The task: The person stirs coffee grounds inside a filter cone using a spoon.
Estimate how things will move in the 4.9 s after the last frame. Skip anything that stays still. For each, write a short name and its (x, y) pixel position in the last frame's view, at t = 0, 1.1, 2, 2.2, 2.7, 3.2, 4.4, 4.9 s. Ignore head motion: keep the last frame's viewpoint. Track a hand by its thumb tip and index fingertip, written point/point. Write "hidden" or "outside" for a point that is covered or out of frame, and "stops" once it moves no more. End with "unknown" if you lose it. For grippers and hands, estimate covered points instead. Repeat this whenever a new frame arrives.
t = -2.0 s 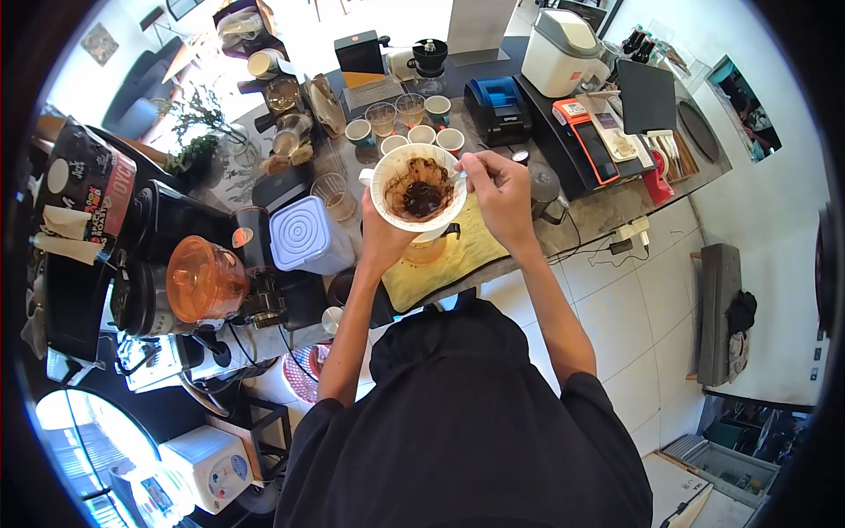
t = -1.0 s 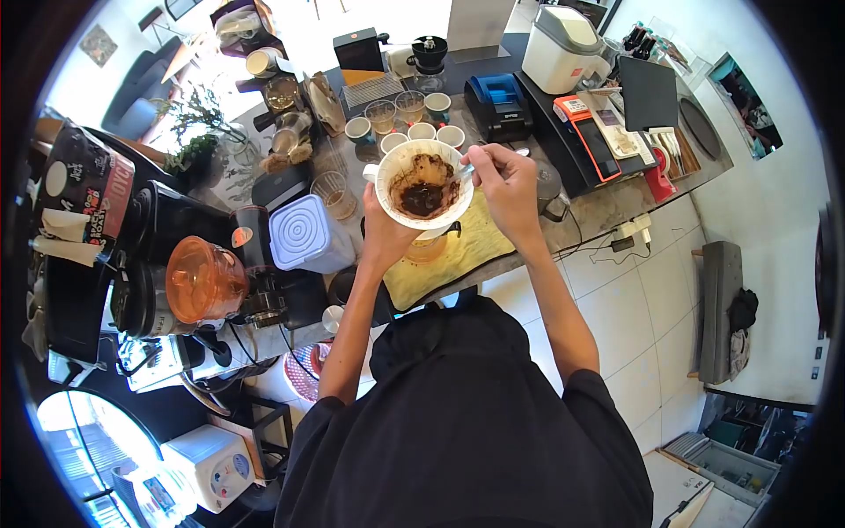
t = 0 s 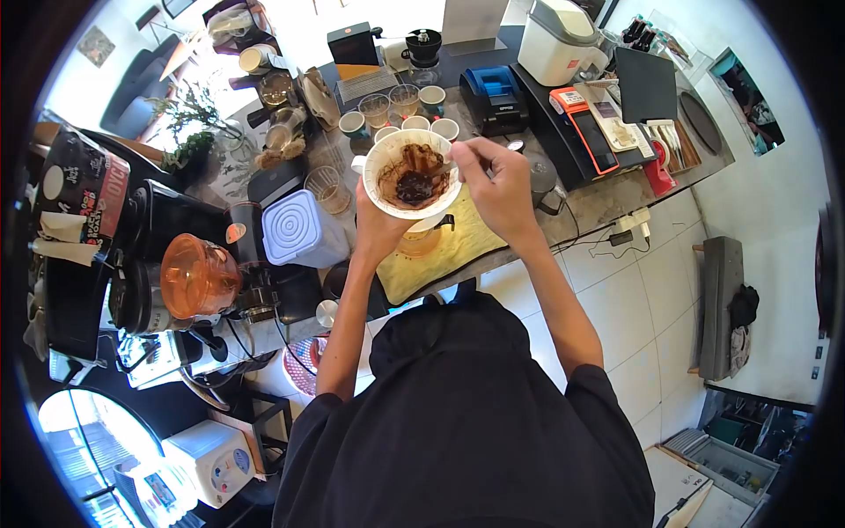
white coffee dripper cone with paper filter: (412, 174) (414, 197) (409, 211) (407, 217) (408, 223) (416, 213) stops
metal spoon: (442, 168) (440, 188) (432, 194) (433, 192) (432, 195) (427, 192) (432, 201) (434, 202)
left hand: (434, 204)/(406, 162) (433, 221)/(404, 189) (425, 226)/(398, 200) (424, 233)/(397, 204) (427, 240)/(395, 211) (429, 226)/(403, 202) (424, 227)/(409, 209) (426, 226)/(409, 208)
right hand: (458, 147)/(454, 157) (451, 173)/(446, 180) (448, 191)/(443, 187) (446, 194)/(444, 188) (444, 199)/(441, 194) (440, 187)/(437, 185) (455, 195)/(449, 197) unknown

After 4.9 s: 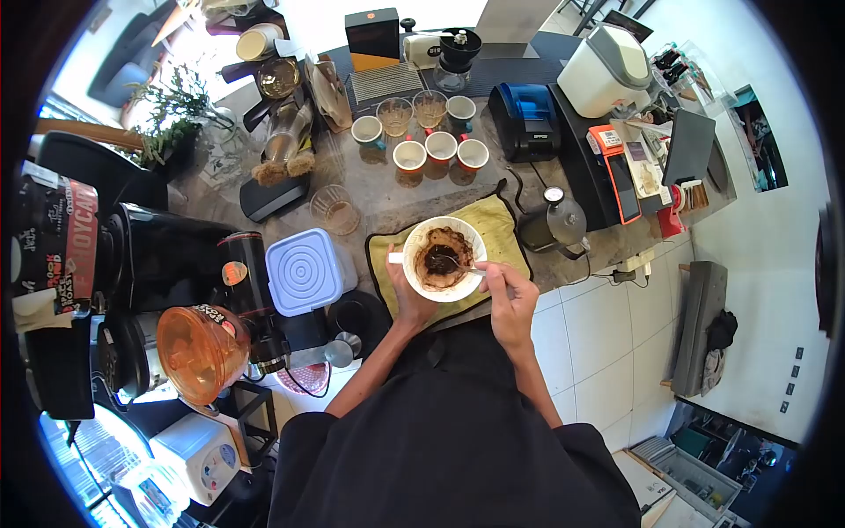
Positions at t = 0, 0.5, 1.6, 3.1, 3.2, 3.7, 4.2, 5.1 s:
white coffee dripper cone with paper filter: (444, 259) (445, 258) (454, 246) (438, 261) (437, 261) (446, 265) (444, 264) (420, 264)
left hand: (452, 275)/(434, 250) (449, 271)/(434, 249) (452, 273)/(427, 249) (443, 274)/(429, 254) (438, 272)/(429, 253) (452, 277)/(435, 255) (454, 278)/(431, 248) (434, 284)/(410, 254)

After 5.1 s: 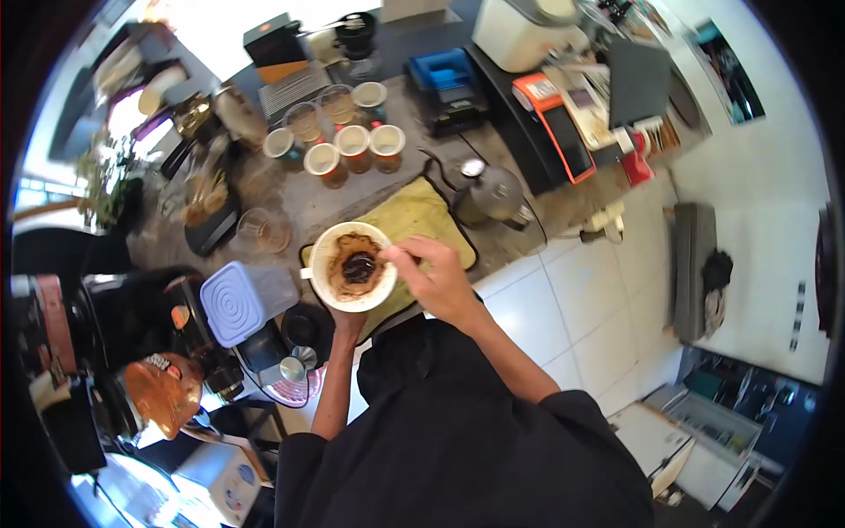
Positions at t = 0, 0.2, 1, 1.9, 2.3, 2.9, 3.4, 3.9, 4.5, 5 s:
white coffee dripper cone with paper filter: (353, 267) (331, 267) (332, 259) (350, 254) (346, 258) (345, 263) (349, 267) (354, 264) (353, 270) (353, 275)
metal spoon: (375, 261) (386, 257) (389, 247) (378, 249) (373, 237) (368, 238) (365, 236) (356, 233) (350, 228) (357, 233)
left hand: (371, 284)/(341, 258) (363, 276)/(330, 253) (370, 267)/(335, 246) (371, 271)/(345, 248) (366, 273)/(345, 252) (374, 273)/(338, 255) stops
right hand: (392, 253)/(388, 253) (397, 249)/(397, 254) (387, 235)/(391, 235) (390, 228)/(389, 230) (384, 216)/(383, 221) (374, 220)/(373, 223) (369, 216)/(369, 220) (358, 212)/(358, 220) (354, 214)/(359, 215) (361, 217)/(366, 219)

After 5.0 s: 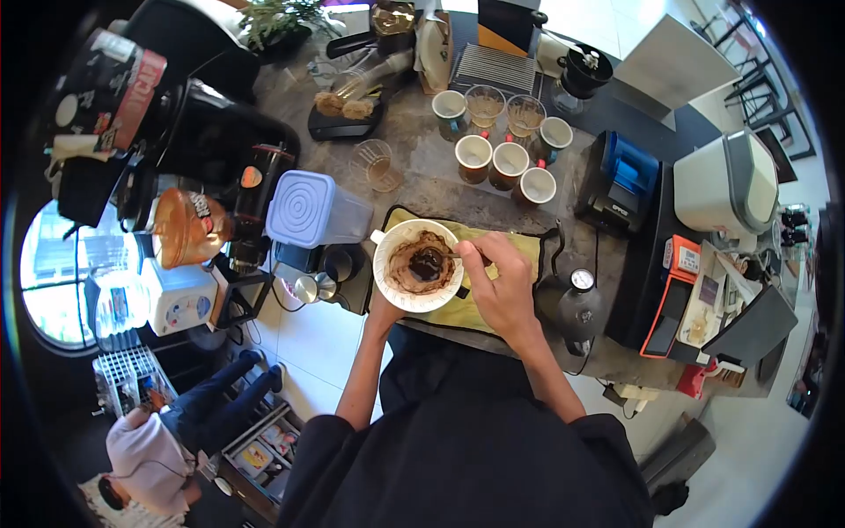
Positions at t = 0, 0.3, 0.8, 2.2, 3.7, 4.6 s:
white coffee dripper cone with paper filter: (419, 265) (413, 264) (437, 286) (424, 261) stops
metal spoon: (450, 256) (453, 258) (437, 244) (425, 260) (439, 275) (434, 274)
right hand: (465, 248)/(467, 250) (470, 253)/(469, 253) (448, 235)/(448, 242) (443, 248)/(444, 251) (473, 268)/(461, 268) (454, 271)/(452, 268)

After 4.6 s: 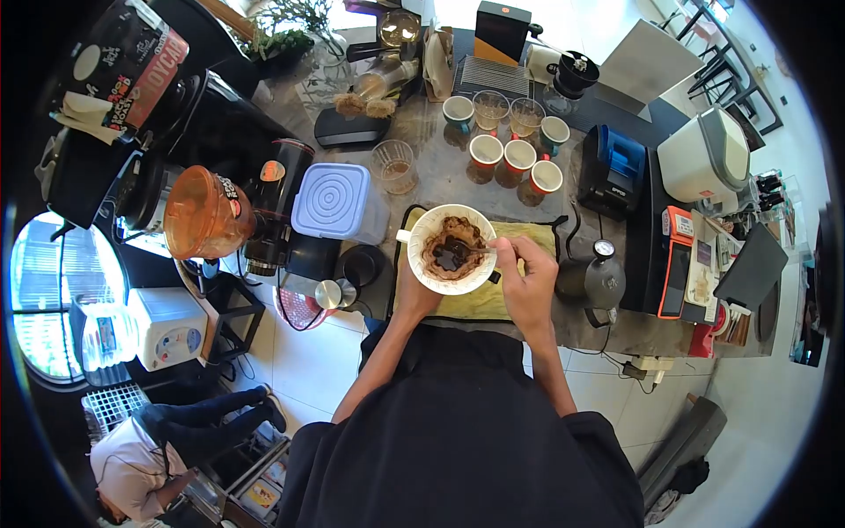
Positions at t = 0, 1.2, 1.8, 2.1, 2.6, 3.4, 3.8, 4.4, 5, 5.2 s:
white coffee dripper cone with paper filter: (452, 249) (452, 250) (450, 244) (456, 249) (456, 249) (456, 250) (454, 246) (459, 236) (465, 240) (467, 241)
metal spoon: (482, 249) (485, 250) (482, 249) (483, 248) (487, 249) (487, 249) (487, 250) (496, 236) (504, 237) (508, 236)
left hand: (459, 266)/(442, 233) (386, 233)/(408, 228) (399, 216)/(414, 244) (406, 219)/(422, 246) unknown
right hand: (503, 242)/(497, 243) (502, 240)/(495, 242) (506, 239)/(498, 242) (506, 234)/(497, 237) (512, 235)/(501, 240) (516, 233)/(502, 239) (506, 235)/(496, 242) (510, 219)/(509, 220) (527, 213)/(520, 220) (529, 212)/(521, 221)

